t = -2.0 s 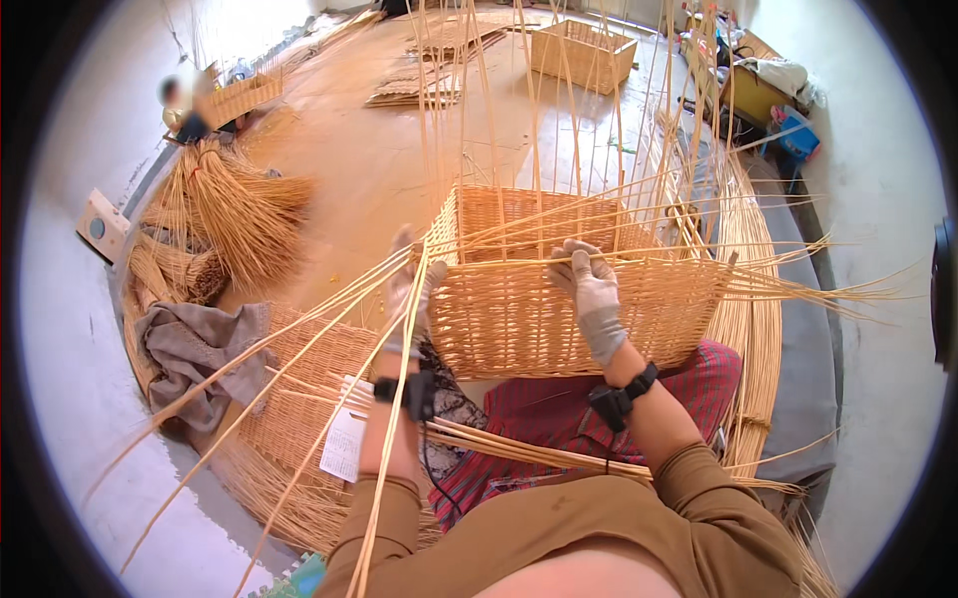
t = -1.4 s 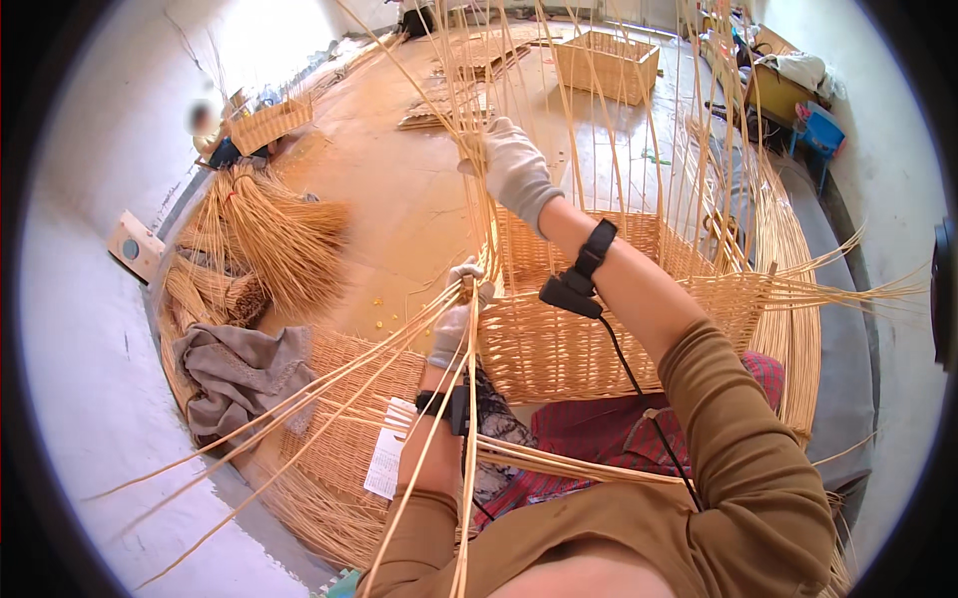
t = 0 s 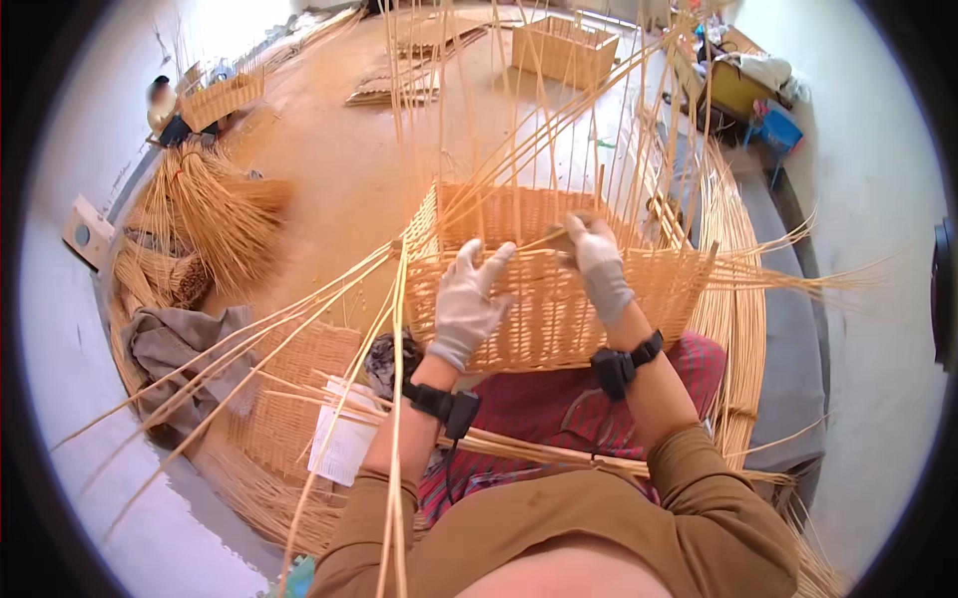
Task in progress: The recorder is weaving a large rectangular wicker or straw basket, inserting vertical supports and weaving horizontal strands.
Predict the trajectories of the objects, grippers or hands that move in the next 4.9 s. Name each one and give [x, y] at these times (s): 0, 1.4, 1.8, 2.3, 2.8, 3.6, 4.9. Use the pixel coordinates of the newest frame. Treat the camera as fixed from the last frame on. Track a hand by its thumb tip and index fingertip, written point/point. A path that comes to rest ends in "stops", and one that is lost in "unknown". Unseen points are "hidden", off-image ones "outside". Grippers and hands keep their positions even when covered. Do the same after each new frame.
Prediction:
bunch of long wicker strands: [554, 127] [554, 127] [554, 127] [554, 127] [554, 127] hidden [553, 288]
long wicker strand: [539, 242] [549, 365] [537, 361] [487, 370] [445, 357] hidden hidden
left hand: [493, 288]/[487, 251] [522, 252]/[513, 211] [520, 313]/[531, 294] [478, 278]/[477, 263] [463, 264]/[456, 265] [485, 278]/[475, 273] [455, 294]/[432, 256]
right hand: [569, 217]/[566, 217] [536, 291]/[528, 275] [550, 251]/[538, 236] [512, 254]/[510, 248] [483, 257]/[527, 231] [489, 259]/[484, 251] [531, 285]/[526, 288]

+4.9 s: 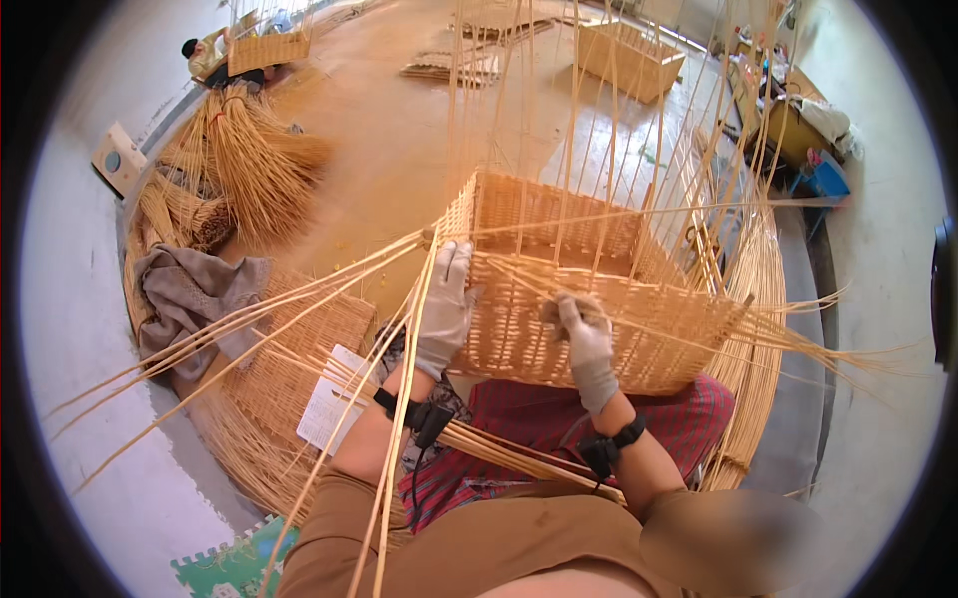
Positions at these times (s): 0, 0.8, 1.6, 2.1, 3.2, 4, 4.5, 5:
large rectangular wicker basket: [584, 292] [536, 296] [544, 285] [564, 286] stops
red-handled pruning shears: hidden hidden hidden [750, 414] [512, 301] [488, 307] [505, 296] [495, 277]
bunch of long wicker strands: [584, 303] [693, 305] [693, 305] [607, 286] [604, 381] [599, 384] [621, 363] [629, 363]
left hand: [480, 288]/[464, 244] [442, 233]/[434, 226] [526, 348]/[532, 319] [602, 287]/[621, 259] [556, 383]/[586, 361] [551, 383]/[578, 359] [577, 369]/[602, 341] [573, 371]/[604, 342]
right hand: [562, 295]/[556, 297] [675, 397]/[657, 404] [659, 459]/[671, 468] [732, 414]/[734, 406] [552, 316]/[564, 291] [530, 317]/[542, 296] [558, 297]/[575, 269] [561, 270]/[565, 239]

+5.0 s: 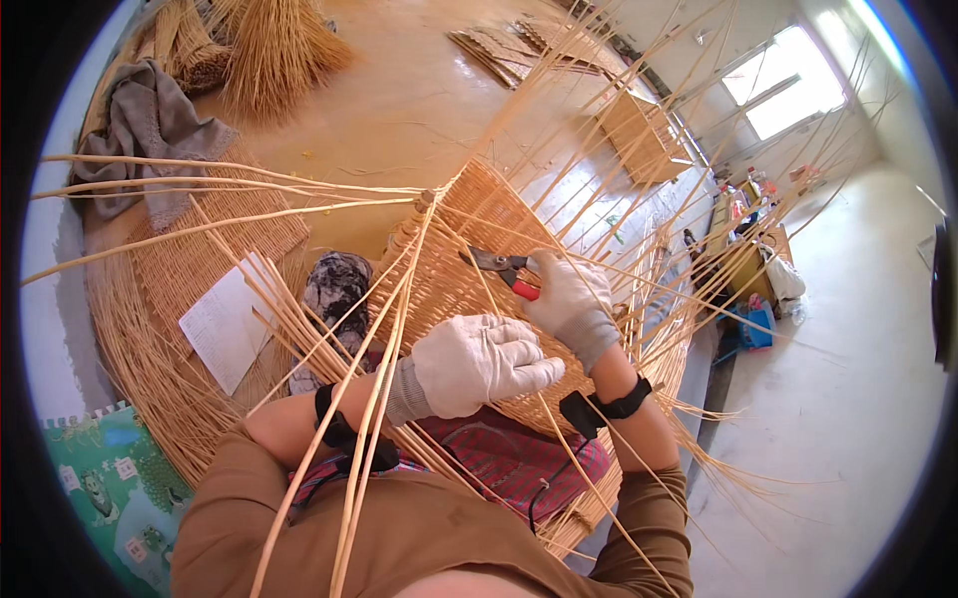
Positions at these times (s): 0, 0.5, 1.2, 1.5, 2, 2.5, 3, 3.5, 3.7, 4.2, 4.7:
red-handled pruning shears: [507, 272] [501, 284] [546, 300] [546, 303] [581, 396] [607, 471] [648, 496] [680, 509] [680, 509] hidden hidden
bunch of long wicker strands: [539, 396] [552, 397] [552, 386] [551, 388] [569, 354] [474, 419] [473, 448] [488, 453] [505, 442] [577, 387] hidden
left hand: [516, 384]/[554, 370] [527, 378]/[562, 367] [540, 376]/[553, 373] [537, 376]/[550, 373] [551, 386]/[583, 379] [480, 383]/[496, 380] [483, 436]/[512, 419] [491, 430]/[499, 417] [494, 444]/[486, 437] [561, 414]/[591, 402] [204, 456]/[194, 450]
right hand: [524, 290]/[539, 266] [511, 309]/[526, 288] [541, 309]/[550, 282] [538, 308]/[549, 280] [531, 373]/[523, 359] [518, 463]/[522, 451] [542, 488]/[532, 478] [583, 477]/[598, 477] [554, 483]/[577, 465] [685, 459]/[672, 452] outside

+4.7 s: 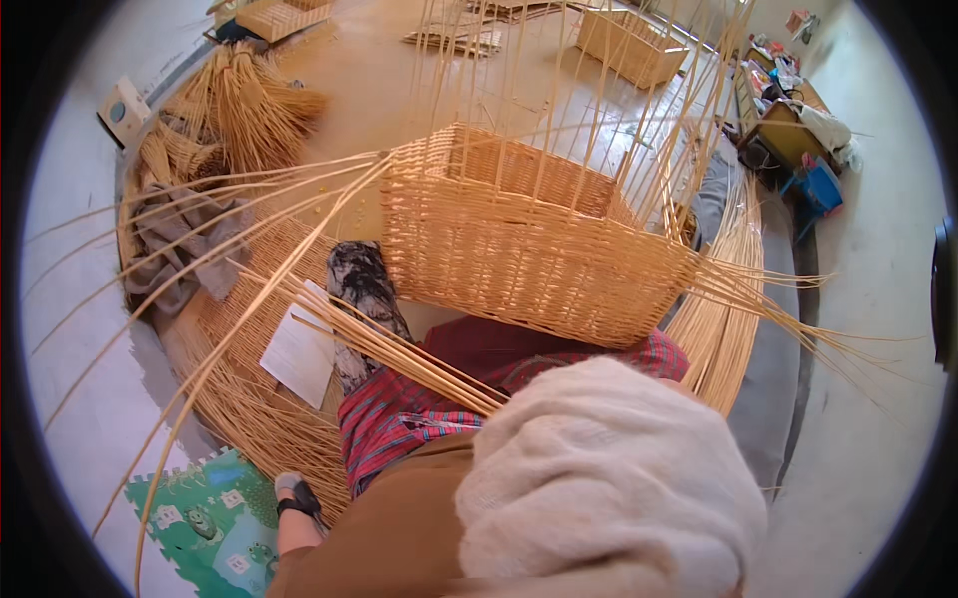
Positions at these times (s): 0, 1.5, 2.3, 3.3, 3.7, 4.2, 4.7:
large rectangular wicker basket: [527, 239] [551, 242] [542, 244] [536, 232] [539, 236] [541, 230] [547, 238]
long wicker strand: hidden hidden hidden hidden hidden [343, 251] [470, 183]
left hand: [310, 476]/[302, 474] [446, 165]/[437, 182] [426, 198]/[451, 174] [372, 219]/[363, 207] [394, 195]/[389, 174] [386, 189]/[398, 158] [412, 181]/[407, 162]
right hand: [402, 565]/[397, 549] [466, 157]/[470, 142] [475, 198]/[486, 151] [342, 240]/[318, 221] [338, 208]/[343, 209] [347, 245]/[347, 239] [499, 174]/[502, 165]

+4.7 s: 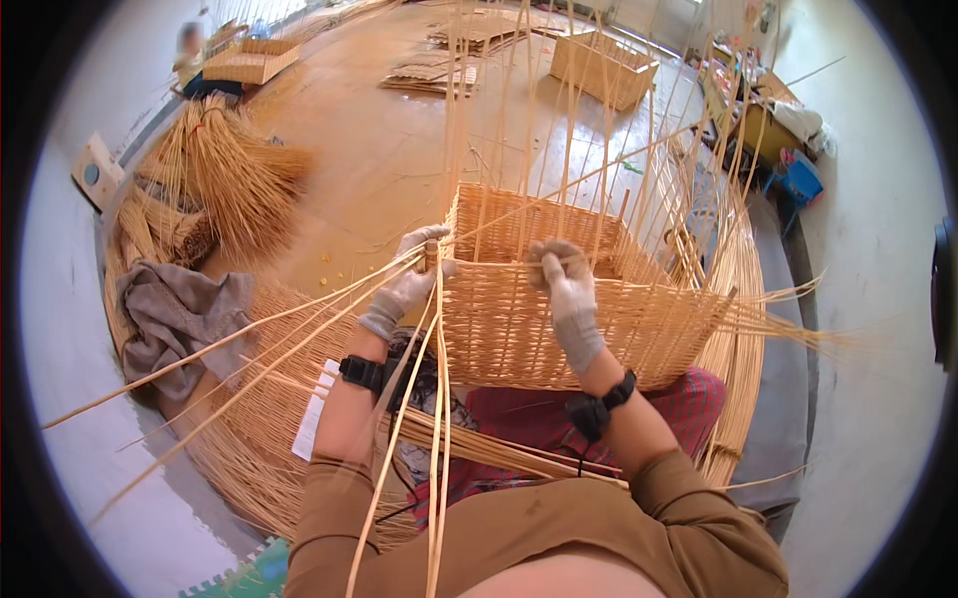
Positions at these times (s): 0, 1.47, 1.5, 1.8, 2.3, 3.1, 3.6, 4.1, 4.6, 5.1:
long wicker strand: [516, 265] [592, 272] [595, 273] [537, 408] [489, 268] [513, 377] hidden hidden hidden hidden
left hand: [454, 266]/[442, 244] [533, 291]/[543, 245] [542, 287]/[548, 242] [557, 287]/[553, 248] [473, 273]/[472, 278] [540, 297]/[529, 265] [579, 342]/[577, 326] [424, 302]/[413, 294] [384, 312]/[393, 284] [407, 280]/[418, 282]
right hand: [546, 254]/[547, 242] [638, 269]/[632, 254] [642, 282]/[633, 269] [535, 347]/[525, 324] [511, 269]/[536, 266] [538, 261]/[530, 258] [532, 263]/[527, 261] [539, 272]/[528, 248] [414, 368]/[369, 342] [539, 244]/[549, 233]

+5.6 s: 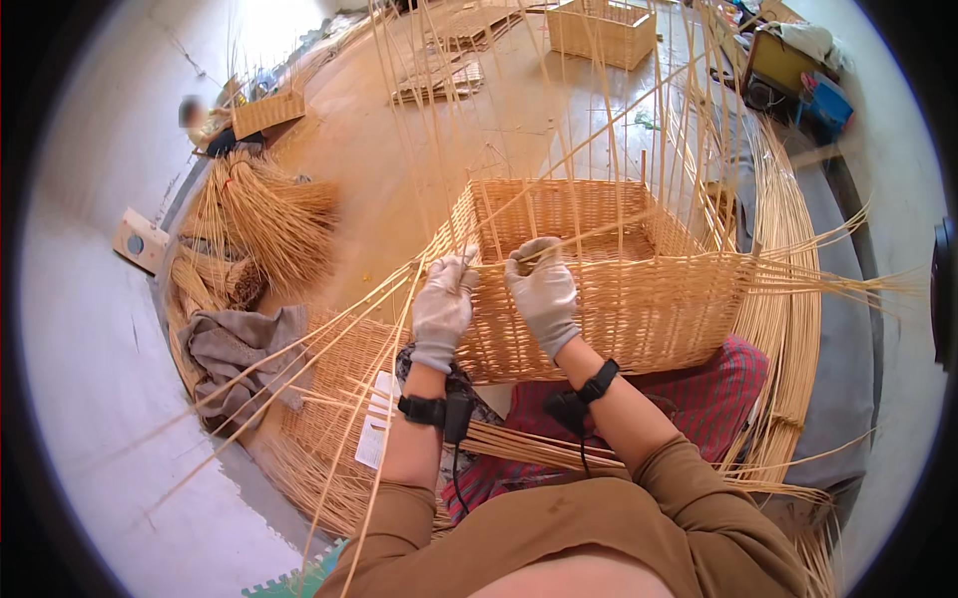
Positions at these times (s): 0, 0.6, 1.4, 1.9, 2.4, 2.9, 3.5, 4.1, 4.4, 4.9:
left hand: [459, 280]/[468, 249] [458, 284]/[462, 264] [466, 287]/[475, 251] [315, 434]/[311, 424] [356, 465]/[352, 464] [416, 247]/[431, 243] [440, 258]/[434, 259] [434, 281]/[422, 280] [508, 299]/[513, 244] [552, 241]/[544, 220]
right hand: [506, 255]/[520, 249] [416, 251]/[409, 254] [566, 262]/[537, 271] [462, 376]/[459, 365] [384, 396]/[365, 384] [481, 286]/[477, 290] [426, 166]/[418, 148] [578, 262]/[566, 258] [513, 176]/[510, 145] [602, 259]/[588, 237]

